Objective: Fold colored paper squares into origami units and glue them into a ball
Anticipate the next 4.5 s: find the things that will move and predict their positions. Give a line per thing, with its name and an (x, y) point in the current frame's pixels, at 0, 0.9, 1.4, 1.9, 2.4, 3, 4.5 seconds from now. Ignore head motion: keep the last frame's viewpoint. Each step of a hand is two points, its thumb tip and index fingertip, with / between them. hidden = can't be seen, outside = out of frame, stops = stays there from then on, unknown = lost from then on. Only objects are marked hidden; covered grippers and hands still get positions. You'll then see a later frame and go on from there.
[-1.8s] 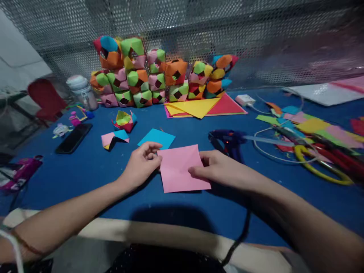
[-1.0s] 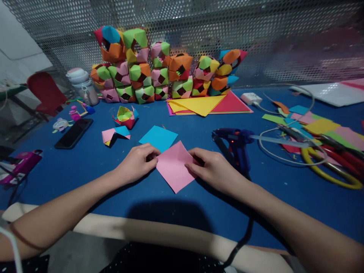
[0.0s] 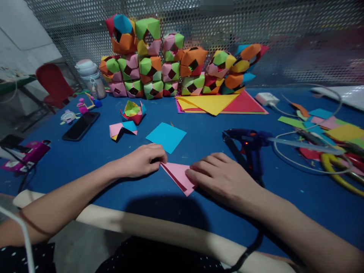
pink paper square: (183, 176) (184, 176) (184, 176) (185, 176) (186, 177) (186, 175) (171, 175)
left hand: (159, 162)/(165, 167) (159, 163)/(165, 167) (157, 160)/(162, 165) (182, 186)/(179, 186) (180, 184)/(171, 179) (164, 164)/(164, 169) (143, 153)/(140, 160)
right hand: (195, 178)/(190, 176) (197, 180)/(192, 182) (198, 184)/(192, 183) (197, 184)/(193, 184) (207, 179)/(200, 177) (223, 175)/(217, 179) (202, 172)/(199, 178)

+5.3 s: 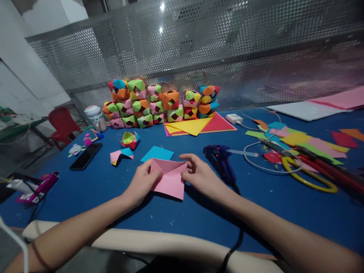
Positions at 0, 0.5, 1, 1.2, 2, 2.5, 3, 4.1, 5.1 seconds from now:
pink paper square: (170, 177) (169, 176) (169, 177) (170, 177) (171, 178) (170, 179) (161, 167) (175, 191) (174, 183)
left hand: (162, 172)/(164, 170) (164, 177)/(169, 165) (163, 174)/(168, 168) (164, 171)/(168, 167) (167, 171)/(169, 169) (166, 171)/(170, 172) (159, 169)/(160, 160) (160, 186)/(174, 179) (168, 179)/(172, 174)
right hand: (182, 174)/(178, 159) (177, 171)/(175, 161) (178, 171)/(174, 161) (178, 171)/(175, 162) (178, 172)/(174, 162) (180, 173)/(175, 164) (179, 164)/(175, 165) (185, 187)/(172, 182) (182, 176)/(174, 169)

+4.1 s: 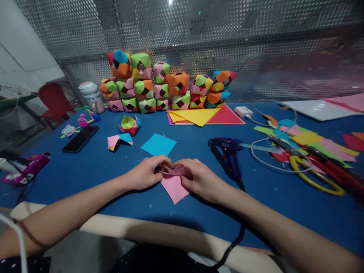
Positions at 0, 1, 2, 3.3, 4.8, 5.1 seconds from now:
pink paper square: (175, 182) (175, 174) (175, 170) (174, 178) stops
left hand: (159, 176)/(176, 170) (170, 169)/(174, 164) (167, 165)/(172, 158) (175, 166)/(174, 174) (169, 173)/(178, 174) (172, 172)/(178, 170)
right hand: (186, 178)/(172, 172) (185, 167)/(176, 159) (186, 157)/(188, 148) (181, 168)/(180, 170) (180, 172)/(177, 173) (179, 174)/(175, 169)

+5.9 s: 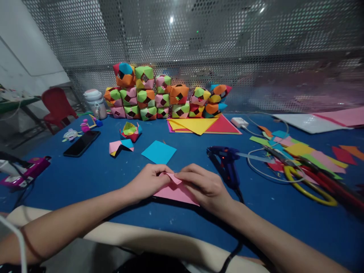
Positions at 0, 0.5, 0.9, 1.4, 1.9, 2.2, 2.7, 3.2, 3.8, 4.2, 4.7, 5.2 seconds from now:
pink paper square: (175, 190) (173, 190) (173, 187) (172, 188) (172, 187) (172, 182) (173, 190) (173, 192) (174, 192) (174, 192) (172, 191) (176, 178)
left hand: (172, 179)/(177, 182) (171, 180)/(178, 183) (175, 176)/(178, 180) (178, 174)/(177, 179) (178, 172)/(176, 180) (176, 173)/(174, 178) (176, 178)/(176, 184) (173, 180)/(175, 184) (175, 179)/(181, 184) (172, 181)/(181, 180) (172, 177)/(173, 181) (166, 175)/(171, 171)
right hand: (184, 181)/(174, 178) (183, 185)/(173, 180) (183, 180)/(176, 175) (178, 177)/(175, 178) (178, 175)/(175, 176) (183, 172)/(178, 177) (180, 177)/(175, 182) (177, 179)/(173, 183) (180, 181)/(175, 183) (179, 182)/(175, 184) (180, 177)/(175, 179) (182, 170)/(182, 173)

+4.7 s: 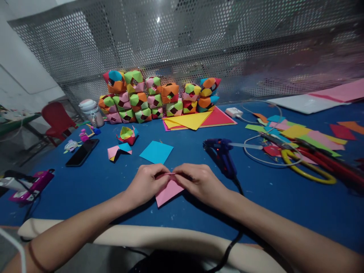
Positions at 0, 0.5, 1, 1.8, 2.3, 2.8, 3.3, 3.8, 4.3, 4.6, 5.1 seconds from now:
pink paper square: (170, 189) (172, 176) (173, 181) (171, 183) (175, 185) (177, 185) (176, 191) (176, 189) (175, 184) (172, 179) (173, 179)
left hand: (169, 175)/(171, 179) (163, 174)/(168, 170) (163, 173)/(168, 174) (163, 172)/(163, 176) (167, 174)/(167, 177) (170, 174)/(172, 174) (170, 175)/(171, 180) (167, 174)/(169, 179) (166, 175)/(170, 176) (165, 173)/(167, 174) (169, 176)/(170, 174)
right hand: (176, 174)/(172, 176) (178, 167)/(178, 170) (181, 172)/(176, 175) (177, 175)/(173, 176) (175, 170)/(172, 174) (176, 170)/(176, 175) (174, 174)/(172, 178) (173, 175)/(170, 172) (174, 172)/(175, 177) (174, 170)/(171, 173) (175, 173)/(175, 179)

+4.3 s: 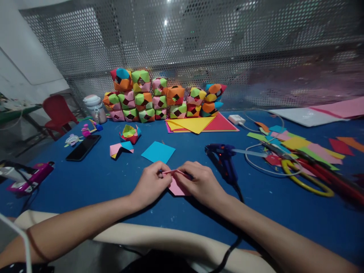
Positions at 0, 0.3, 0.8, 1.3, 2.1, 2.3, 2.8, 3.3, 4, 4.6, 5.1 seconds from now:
pink paper square: (177, 185) (174, 180) (175, 180) (173, 172) (171, 175) (172, 175) (174, 177) (174, 182) (169, 172) (172, 182) (169, 177)
left hand: (168, 176)/(172, 177) (167, 173)/(168, 175) (171, 177)/(172, 175) (166, 171)/(166, 172) (171, 170)/(167, 173) (170, 172)/(168, 174) (175, 173)/(170, 174) (172, 175)/(170, 176) (167, 170)/(167, 170) (169, 175)/(171, 177) (166, 171)/(166, 172)
right hand: (177, 173)/(176, 178) (177, 171)/(173, 174) (177, 174)/(177, 180) (182, 168)/(184, 169) (176, 170)/(175, 168) (176, 171)/(175, 174) (177, 170)/(177, 173) (177, 172)/(173, 175) (175, 172)/(175, 171) (176, 173)/(175, 177) (176, 172)/(174, 173)

